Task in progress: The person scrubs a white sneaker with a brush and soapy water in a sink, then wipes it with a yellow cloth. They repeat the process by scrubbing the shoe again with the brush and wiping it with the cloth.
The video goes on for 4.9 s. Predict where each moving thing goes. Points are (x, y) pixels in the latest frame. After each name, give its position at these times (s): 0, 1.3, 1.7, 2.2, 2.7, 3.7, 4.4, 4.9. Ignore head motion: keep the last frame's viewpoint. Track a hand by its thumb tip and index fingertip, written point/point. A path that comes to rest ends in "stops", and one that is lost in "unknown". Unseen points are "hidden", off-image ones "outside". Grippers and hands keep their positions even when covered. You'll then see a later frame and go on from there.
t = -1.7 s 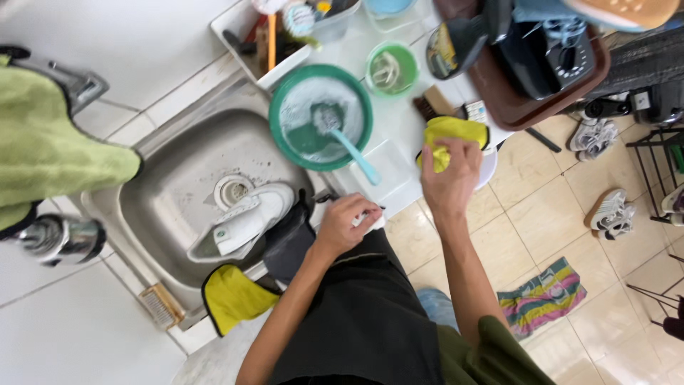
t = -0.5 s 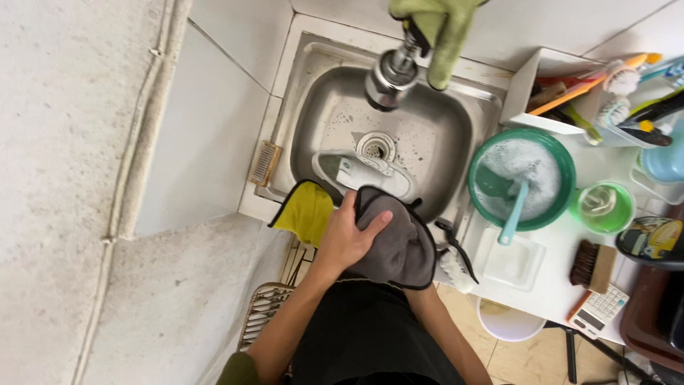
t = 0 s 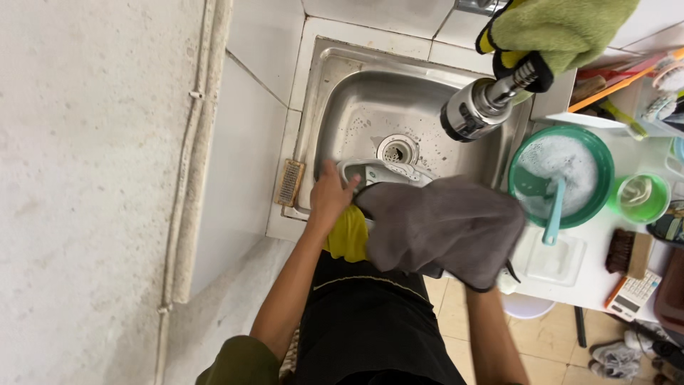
white sneaker: (383, 174) (415, 188) (431, 209) (444, 210) (429, 198) (371, 192) (399, 199) (379, 200)
yellow and grey cloth: (444, 228) (428, 217) (447, 227) (463, 227) (470, 222) (420, 231) (442, 223) (438, 219)
left hand: (360, 178)/(335, 166) (437, 207)/(432, 166) (457, 230)/(456, 190) (481, 247)/(466, 196) (446, 241)/(416, 169) (364, 223)/(352, 176) (385, 218)/(390, 179) (365, 214)/(357, 185)
right hand: (408, 210)/(404, 217) (452, 210)/(438, 201) (442, 204)/(426, 190) (479, 187)/(463, 191) (489, 179)/(473, 183) (399, 244)/(401, 255) (439, 229)/(426, 215) (425, 214)/(420, 214)

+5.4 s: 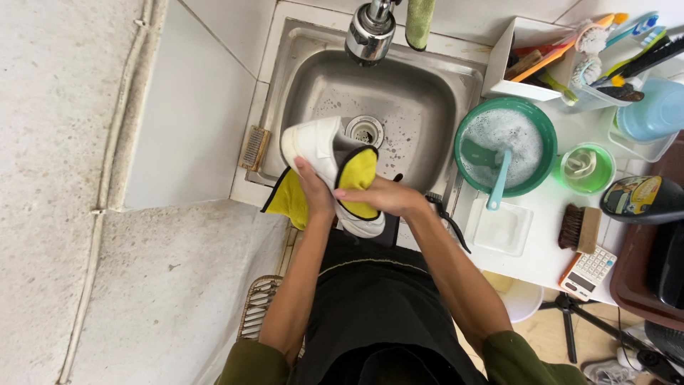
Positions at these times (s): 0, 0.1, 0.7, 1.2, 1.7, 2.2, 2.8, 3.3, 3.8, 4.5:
white sneaker: (326, 166) (322, 165) (337, 164) (364, 159) (394, 172) (339, 148) (318, 146) (333, 137) (358, 148) (370, 151)
yellow and grey cloth: (357, 182) (354, 190) (381, 189) (411, 199) (607, 253) (556, 243) stops
light blue scrub brush: (500, 178) (500, 178) (500, 178) (500, 178) (500, 178) (500, 178) (500, 178) (500, 178) (500, 178) (512, 149)
left hand: (298, 154)/(305, 140) (290, 143)/(301, 133) (294, 123)/(315, 137) (330, 112)/(348, 128) (355, 126)/(390, 117) (291, 140)/(317, 107) (253, 141)/(269, 119) (291, 149)/(277, 115) (345, 135)/(328, 121) (464, 160)/(457, 141)
right hand: (332, 189)/(319, 175) (334, 204)/(322, 196) (366, 182)/(364, 177) (405, 192)/(404, 187) (578, 239)/(583, 245) (353, 153)/(394, 141) (372, 156)/(392, 134) (371, 126)/(326, 160) (356, 131)/(358, 109) (516, 184)/(516, 170)

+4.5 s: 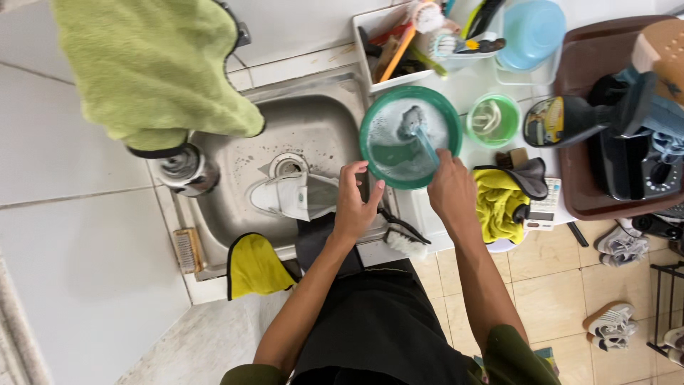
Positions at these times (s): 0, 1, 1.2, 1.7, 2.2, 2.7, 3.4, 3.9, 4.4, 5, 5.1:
white sneaker: (299, 197) (299, 197) (299, 197) (300, 194) (305, 201) (310, 201) (303, 202) (302, 201) (307, 205) stops
light blue scrub brush: (423, 140) (442, 168) (438, 168) (360, 181) hidden hidden hidden hidden hidden hidden hidden
left hand: (380, 182)/(367, 165) (399, 189)/(394, 180) (394, 192)/(386, 180) (261, 198)/(270, 204) (280, 223)/(272, 182) (287, 221)/(282, 179) (280, 224)/(278, 181) (274, 225)/(272, 180) stops
right hand: (442, 173)/(437, 156) (444, 195)/(446, 170) (441, 197)/(444, 173) (382, 200)/(390, 197) (321, 211)/(329, 212) (334, 224)/(335, 227) (314, 215)/(319, 218) (323, 202)/(329, 204) (338, 220)/(345, 222) (330, 230)/(336, 228) (331, 225)/(338, 226)

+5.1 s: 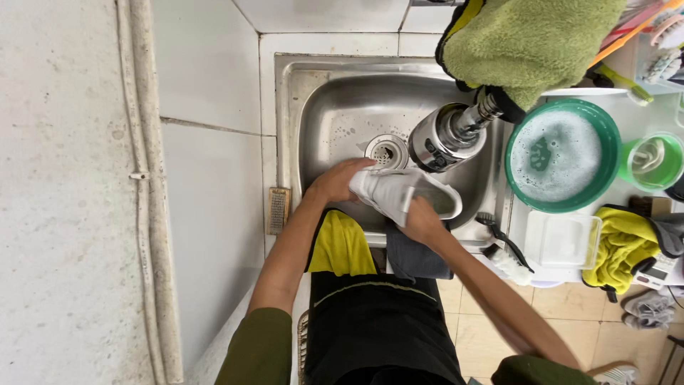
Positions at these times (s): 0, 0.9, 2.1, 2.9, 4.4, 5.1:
white sneaker: (402, 195) (405, 195) (400, 179) (403, 176) (404, 182) (410, 189)
light blue scrub brush: hidden hidden (380, 179) (383, 184) (362, 194) (377, 180)
left hand: (358, 205)/(376, 162) (366, 207)/(382, 160) (340, 157)/(355, 149) (338, 158)/(358, 147) (339, 164)/(361, 156) (394, 185)/(363, 150)
right hand: (422, 223)/(428, 225) (402, 205)/(412, 210) (392, 202)/(382, 180) (394, 211)/(387, 187) (381, 224)/(370, 201) (387, 204)/(379, 195)

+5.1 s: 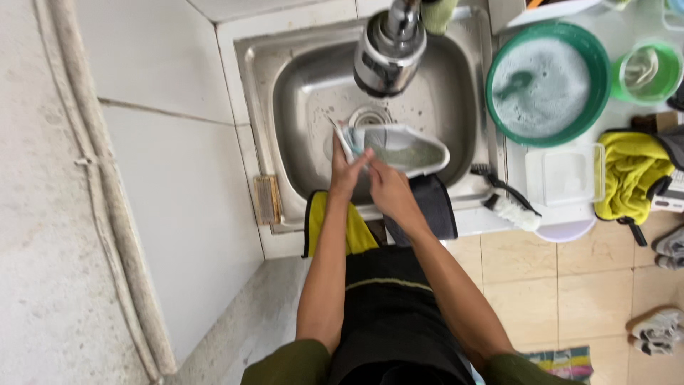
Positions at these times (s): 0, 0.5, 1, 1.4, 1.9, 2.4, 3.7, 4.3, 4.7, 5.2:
white sneaker: (391, 150) (374, 145) (380, 151) (382, 153) (379, 152) (367, 154) (384, 145) (383, 148) (384, 145) (390, 147)
light blue scrub brush: (357, 148) (340, 174) (345, 144) (347, 176) (337, 155) (359, 158) (525, 116) (353, 143) (338, 158) (341, 133)
left hand: (376, 151)/(340, 122) (316, 137)/(327, 138) (308, 138)/(329, 126) (305, 145)/(327, 129) (320, 134)/(316, 126) (303, 151)/(307, 157) (329, 123)/(347, 114) (321, 128)/(339, 122) (310, 119)/(331, 111) (358, 163)/(353, 137)
right hand: (372, 170)/(363, 163) (361, 203)/(351, 200) (359, 172)/(350, 146) (366, 201)/(355, 179) (353, 177)/(343, 159) (374, 183)/(367, 164) (520, 148)/(528, 124) (369, 171)/(356, 145) (355, 182)/(348, 172) (357, 157)/(348, 136)

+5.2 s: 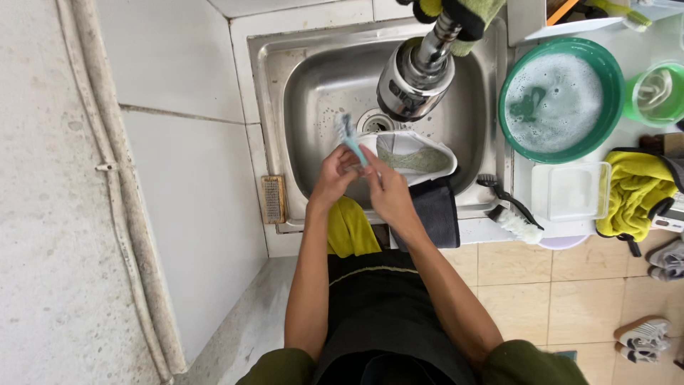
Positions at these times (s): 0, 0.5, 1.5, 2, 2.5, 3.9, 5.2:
light blue scrub brush: (354, 143) (377, 141) (361, 126) (343, 132) (350, 127) (375, 141) (368, 141)
left hand: (367, 170)/(363, 145) (381, 166)/(369, 140) (348, 138)/(343, 140) (345, 143)/(333, 132) (361, 145)/(347, 137) (364, 146)/(352, 140) (358, 144)/(345, 141)
right hand: (369, 168)/(360, 146) (388, 158)/(385, 140) (373, 144)/(364, 125) (359, 158)/(347, 137) (369, 153)/(356, 132) (397, 168)/(385, 148) (384, 164)/(375, 153)

